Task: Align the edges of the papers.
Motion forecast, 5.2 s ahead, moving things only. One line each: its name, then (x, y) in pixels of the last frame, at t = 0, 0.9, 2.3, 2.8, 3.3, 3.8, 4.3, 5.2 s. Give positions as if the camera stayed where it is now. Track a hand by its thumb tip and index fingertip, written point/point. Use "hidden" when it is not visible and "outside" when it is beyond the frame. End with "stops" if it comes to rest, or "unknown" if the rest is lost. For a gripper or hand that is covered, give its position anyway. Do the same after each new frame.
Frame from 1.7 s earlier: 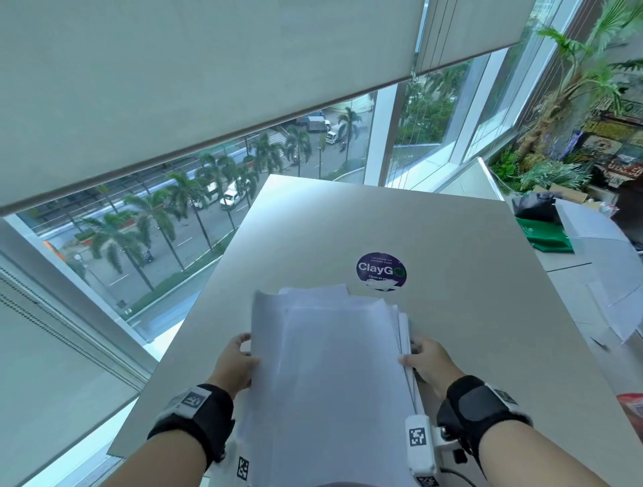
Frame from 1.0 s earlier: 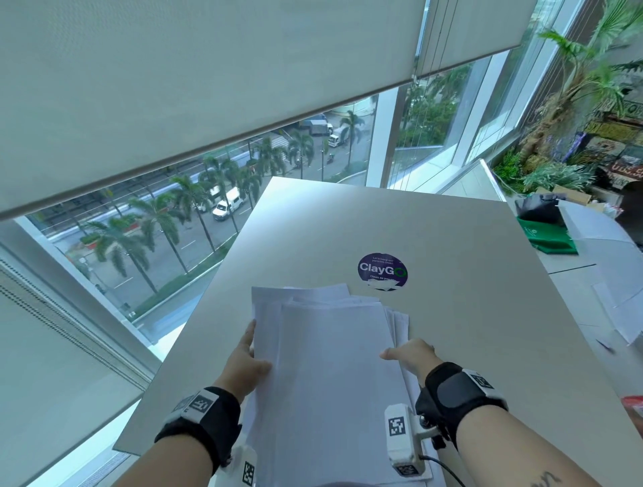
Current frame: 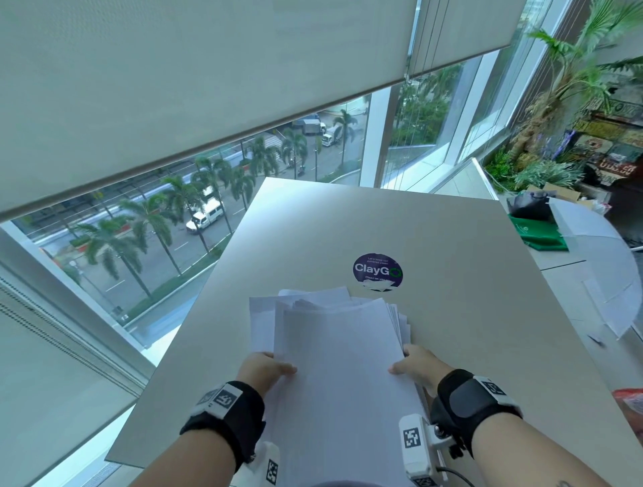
stack of white papers: (339, 390) (329, 387) (336, 400) (332, 399) (328, 399) (321, 398) (319, 397) (353, 400)
left hand: (295, 374)/(288, 370) (286, 377)/(290, 363) (280, 415)/(288, 382) unknown
right hand: (389, 374)/(389, 366) (377, 364)/(393, 369) (410, 339)/(397, 343) unknown

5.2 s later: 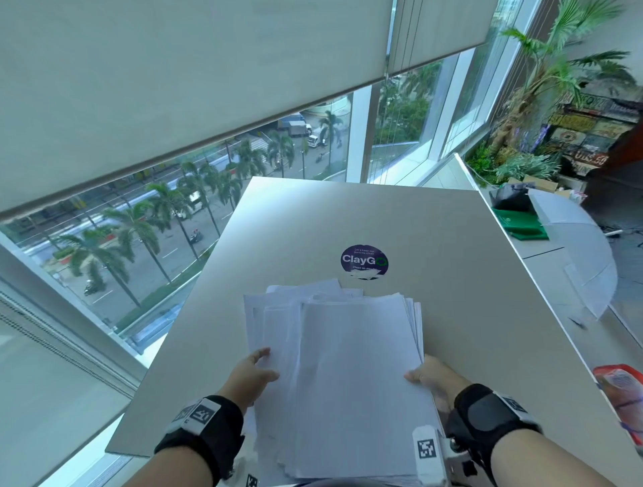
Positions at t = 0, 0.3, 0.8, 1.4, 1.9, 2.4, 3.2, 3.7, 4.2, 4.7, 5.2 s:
stack of white papers: (345, 382) (339, 383) (344, 383) (329, 387) (323, 386) (333, 380) (335, 379) (331, 372) (328, 376) stops
left hand: (280, 376)/(276, 351) (284, 377)/(285, 369) (292, 377)/(290, 373) (280, 371)/(264, 345) (273, 379)/(277, 366) (260, 368)/(261, 364) (261, 387)/(271, 369) (262, 387)/(270, 361) (258, 368)/(259, 364) (276, 384)/(284, 372) (287, 385)/(283, 370)
right hand: (405, 381)/(405, 374) (388, 374)/(394, 364) (403, 367)/(402, 358) (385, 363)/(380, 354) (372, 372)/(359, 354) (389, 357)/(385, 352) (397, 358)/(385, 353) (385, 347)/(374, 334) (387, 349)/(391, 354) (382, 371)/(387, 366) (369, 370)/(379, 360)

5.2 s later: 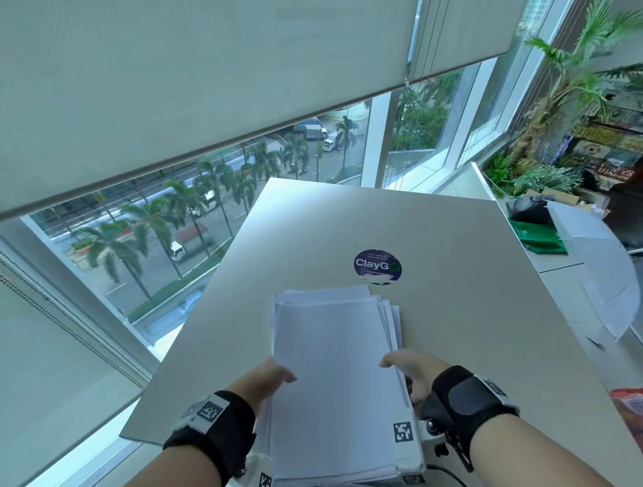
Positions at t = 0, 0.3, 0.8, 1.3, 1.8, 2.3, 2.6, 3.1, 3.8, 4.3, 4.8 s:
stack of white papers: (336, 382) (336, 379) (337, 378) (329, 368) (308, 346) (314, 346) (316, 348) (341, 360) (338, 355) (340, 352) (342, 348)
left hand: (297, 384)/(293, 369) (294, 378)/(283, 373) (298, 384)/(299, 376) (285, 375)/(288, 368) (296, 407)/(305, 415) (246, 338)/(237, 327) (261, 359)/(235, 329) (255, 368)/(243, 357) (270, 349)/(269, 332) (273, 336)/(274, 325) (277, 330)/(280, 328)
right hand: (379, 375)/(389, 366) (387, 366)/(399, 361) (385, 374)/(394, 366) (383, 373)/(392, 353) (379, 374)/(383, 375) (388, 373)/(397, 377) (369, 385)/(397, 354) (415, 364)/(430, 359) (401, 343)/(411, 344) (409, 333)/(417, 340) (411, 331)/(410, 335)

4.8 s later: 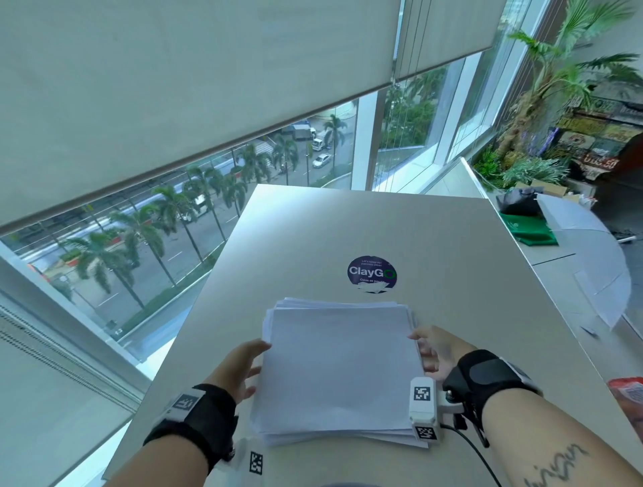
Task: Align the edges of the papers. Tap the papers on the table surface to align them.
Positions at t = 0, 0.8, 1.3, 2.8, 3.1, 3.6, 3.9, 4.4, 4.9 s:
stack of white papers: (339, 367) (340, 369) (339, 378) (345, 373) (337, 296) (332, 320) (331, 341) (338, 320) (332, 343)
left hand: (269, 351)/(272, 349) (276, 360)/(277, 357) (282, 371)/(275, 373) (288, 377)/(294, 357) (263, 340)/(269, 319) (263, 341)/(254, 328) (261, 349)/(246, 325) (257, 340)/(249, 321) (263, 350)/(255, 331)
right hand: (410, 343)/(409, 347) (410, 349)/(413, 352) (415, 356)/(417, 362) (407, 357)/(399, 345) (407, 310)/(402, 290) (403, 317)/(406, 301) (405, 326)/(410, 304) (421, 309)/(425, 294) (410, 345)/(401, 318)

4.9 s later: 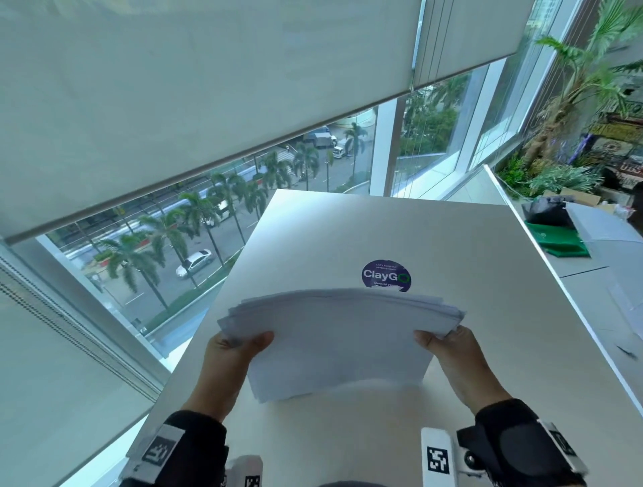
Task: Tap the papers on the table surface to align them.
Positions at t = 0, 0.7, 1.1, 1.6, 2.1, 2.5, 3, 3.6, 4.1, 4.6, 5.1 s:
stack of white papers: (342, 339) (343, 340) (344, 319) (345, 336) (338, 326) (340, 311) (346, 324) (343, 334) stops
left hand: (276, 343)/(269, 325) (280, 355)/(279, 325) (280, 330)/(282, 317) (290, 341)/(283, 322) (282, 339)/(272, 325) (284, 334)/(276, 316) (289, 334)/(280, 318) (284, 338)/(280, 317) (288, 339)/(285, 320) stops
right hand: (417, 343)/(411, 319) (402, 341)/(412, 296) (426, 318)/(414, 295) (412, 329)/(410, 312) (401, 316)/(406, 300) (413, 315)/(406, 311) (423, 317)/(416, 306) (421, 289)/(457, 238) (395, 331)/(392, 271) (371, 350)/(368, 277) (322, 349)/(290, 281)

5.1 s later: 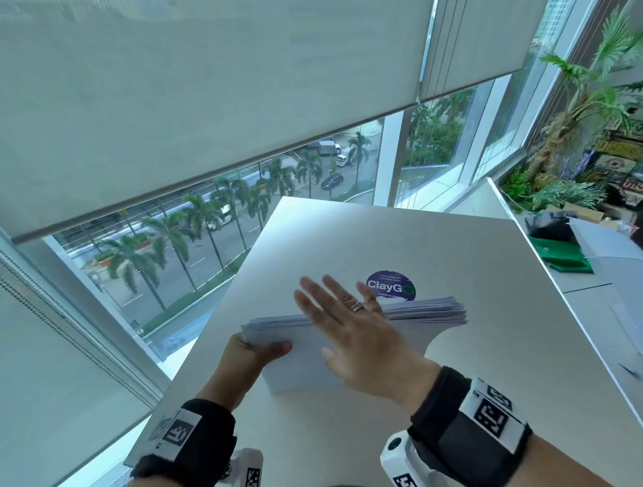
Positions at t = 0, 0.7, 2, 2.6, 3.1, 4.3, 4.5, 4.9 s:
stack of white papers: (350, 346) (345, 345) (350, 305) (353, 324) (351, 330) stops
left hand: (290, 349)/(289, 334) (292, 351)/(292, 333) (301, 331)/(305, 320) (308, 339)/(309, 330) (311, 337)/(306, 310) (258, 293)/(264, 303) (257, 288)/(266, 302) (247, 303)/(273, 303)
right hand: (328, 361)/(298, 291) (405, 325)/(390, 270) (405, 326)/(387, 303) (410, 350)/(390, 326) (408, 334)/(396, 298) (410, 327)/(397, 300) (412, 329)/(398, 302) (411, 329)/(397, 308)

